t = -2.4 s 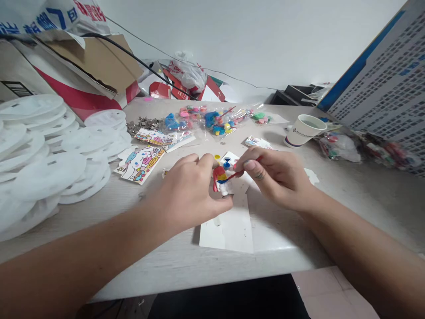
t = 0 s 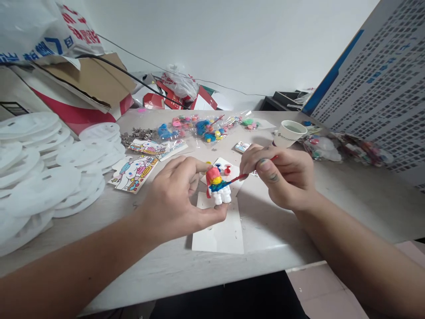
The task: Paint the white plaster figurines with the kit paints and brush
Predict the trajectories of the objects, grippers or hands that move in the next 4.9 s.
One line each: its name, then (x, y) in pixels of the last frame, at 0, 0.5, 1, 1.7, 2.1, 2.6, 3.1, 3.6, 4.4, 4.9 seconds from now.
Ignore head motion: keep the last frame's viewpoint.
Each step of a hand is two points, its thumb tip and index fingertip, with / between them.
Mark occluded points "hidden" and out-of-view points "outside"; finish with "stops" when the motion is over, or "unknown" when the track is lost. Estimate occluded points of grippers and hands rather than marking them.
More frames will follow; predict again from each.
small painted plaster figurine: (218, 185) (215, 182) (215, 180) (210, 181) (208, 180) (206, 174) (208, 173) stops
thin red paintbrush: (240, 177) (234, 180) (227, 183) (224, 190) (227, 185) (226, 183) (228, 173) (231, 177) (238, 170) (234, 170)
left hand: (215, 195)/(212, 173) (212, 191)/(207, 172) (212, 189)/(209, 171) (213, 195)/(201, 172) (211, 192)/(200, 172) (211, 185)/(200, 166) stops
right hand: (261, 163)/(249, 174) (251, 176)/(239, 182) (239, 188)/(229, 189) (233, 192)/(228, 192) (238, 185)/(232, 189) (237, 180)/(228, 183) (243, 178)/(231, 179) (244, 178)/(232, 181) (248, 160)/(237, 167) (247, 167)/(237, 172)

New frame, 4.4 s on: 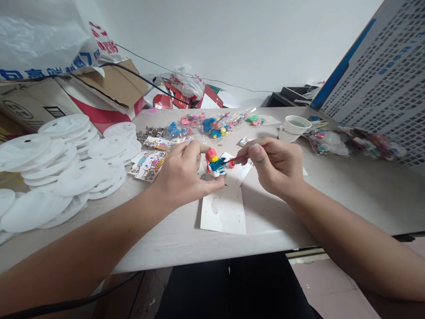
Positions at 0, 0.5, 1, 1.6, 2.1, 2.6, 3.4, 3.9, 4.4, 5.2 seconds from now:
thin red paintbrush: (239, 159) (236, 159) (234, 157) (225, 167) (221, 174) (222, 175) (220, 174) (221, 175) stops
left hand: (214, 173)/(210, 155) (215, 173)/(209, 154) (220, 173)/(209, 155) (221, 175)/(210, 157) (217, 177)/(210, 161) (216, 175)/(209, 164) (215, 176)/(210, 163) (215, 177)/(211, 165) stops
right hand: (248, 149)/(239, 156) (247, 155)/(238, 160) (244, 161)/(235, 164) (231, 174)/(221, 174) (227, 177)/(219, 176) (229, 173)/(221, 175) (228, 175)/(220, 176) (229, 175)/(221, 177) (229, 178)/(220, 181) (229, 177)/(221, 182)

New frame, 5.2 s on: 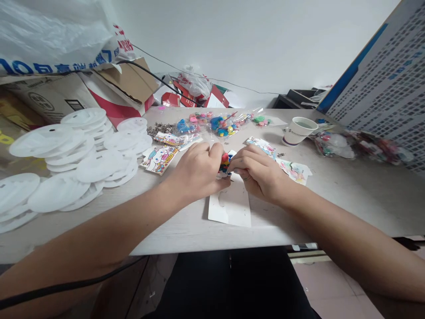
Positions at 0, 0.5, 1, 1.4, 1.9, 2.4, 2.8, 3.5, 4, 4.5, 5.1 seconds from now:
small painted plaster figurine: (225, 164) (224, 165) (225, 165) (224, 165) (222, 167) (222, 167) (222, 169) (222, 172) (221, 174) stops
thin red paintbrush: (229, 171) (228, 172) (228, 173) (229, 174) (227, 176) (226, 178) (227, 178) (234, 155) (233, 156) (227, 167) (229, 179)
left hand: (223, 173)/(219, 162) (222, 174)/(219, 162) (224, 174)/(219, 162) (223, 176)/(219, 163) (224, 179)/(218, 162) (224, 180)/(218, 163) (224, 180)/(218, 164) (225, 183)/(218, 167) (218, 180)/(215, 164) (218, 182)/(215, 168) (221, 186)/(210, 169)
right hand: (238, 171)/(231, 175) (237, 171)/(230, 175) (238, 171)/(231, 176) (237, 173)/(230, 177) (236, 177)/(230, 181) (236, 178)/(229, 184) (236, 177)/(228, 183) (238, 150)/(235, 157) (234, 153)/(234, 161) (237, 165)/(229, 169) (234, 174)/(229, 179)

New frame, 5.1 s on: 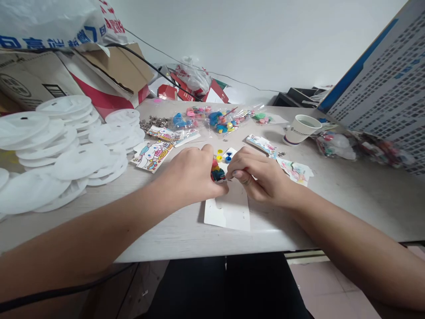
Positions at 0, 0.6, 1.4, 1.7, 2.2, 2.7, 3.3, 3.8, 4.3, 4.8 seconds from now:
thin red paintbrush: (228, 179) (228, 179) (228, 178) (228, 178) (225, 181) (225, 182) (224, 183) (232, 176) (237, 172) (238, 173)
left hand: (219, 186)/(208, 168) (220, 184)/(209, 166) (218, 185)/(210, 166) (217, 186)/(212, 167) (218, 186)/(212, 167) (220, 185)/(212, 167) (220, 187)/(210, 168) (219, 186)/(209, 167) (224, 181)/(212, 161) (222, 178)/(215, 159)
right hand: (235, 174)/(229, 179) (237, 175)/(229, 180) (234, 176)/(229, 180) (234, 176)/(227, 182) (233, 177)/(227, 184) (233, 181)/(229, 190) (233, 182)/(228, 190) (239, 176)/(235, 182) (247, 170)/(240, 177) (247, 173)/(240, 177)

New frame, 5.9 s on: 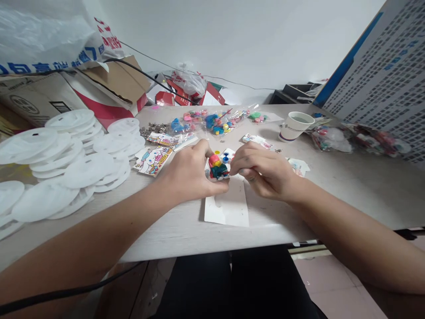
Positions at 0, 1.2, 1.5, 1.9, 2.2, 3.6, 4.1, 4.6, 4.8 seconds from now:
small painted plaster figurine: (218, 167) (216, 164) (215, 164) (216, 166) (217, 167) (217, 163) (217, 162) (216, 162) (213, 160)
thin red paintbrush: (230, 174) (233, 153) (229, 165) (230, 168) (230, 168) (237, 164) (240, 158) (243, 157) (236, 168)
left hand: (221, 181)/(210, 162) (218, 176)/(210, 158) (218, 179)/(210, 160) (219, 178)/(210, 161) (219, 179)/(210, 161) (220, 175)/(210, 156) (218, 175)/(210, 157) (219, 174)/(209, 155) (217, 170)/(203, 152)
right hand: (244, 173)/(236, 176) (239, 146)/(233, 155) (242, 161)/(232, 168) (239, 165)/(233, 172) (239, 166)/(234, 173) (256, 162)/(242, 169) (248, 151)/(238, 159) (255, 149)/(244, 159) (253, 162)/(242, 168)

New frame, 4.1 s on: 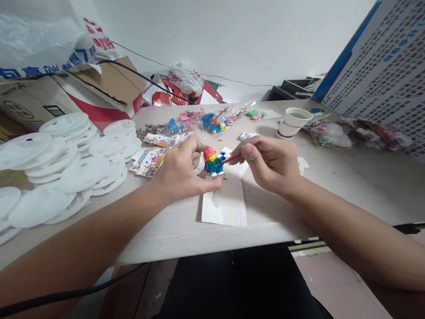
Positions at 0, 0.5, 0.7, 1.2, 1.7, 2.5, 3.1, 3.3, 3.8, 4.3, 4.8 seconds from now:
small painted plaster figurine: (212, 162) (212, 162) (208, 160) (209, 159) (207, 160) (215, 157) (218, 154) stops
thin red paintbrush: (234, 158) (238, 157) (230, 168) (236, 161) (231, 170) (226, 153) (237, 158) (238, 156) (245, 154) (247, 145) (246, 146)
left hand: (214, 175)/(205, 158) (215, 174)/(204, 155) (213, 171)/(197, 152) (214, 172)/(195, 153) (214, 174)/(194, 153) (215, 176)/(217, 137) (221, 175)/(218, 136) (221, 176)/(217, 134) (221, 172)/(218, 133) (221, 173)/(220, 133) (220, 172)/(220, 136)
right hand: (242, 150)/(233, 159) (249, 148)/(239, 158) (247, 161)/(237, 168) (259, 165)/(241, 168) (253, 171)/(240, 176) (227, 153)/(225, 160) (257, 160)/(241, 163) (262, 159)/(245, 161) (269, 155)/(252, 157) (269, 137)/(252, 146) (263, 131)/(248, 144)

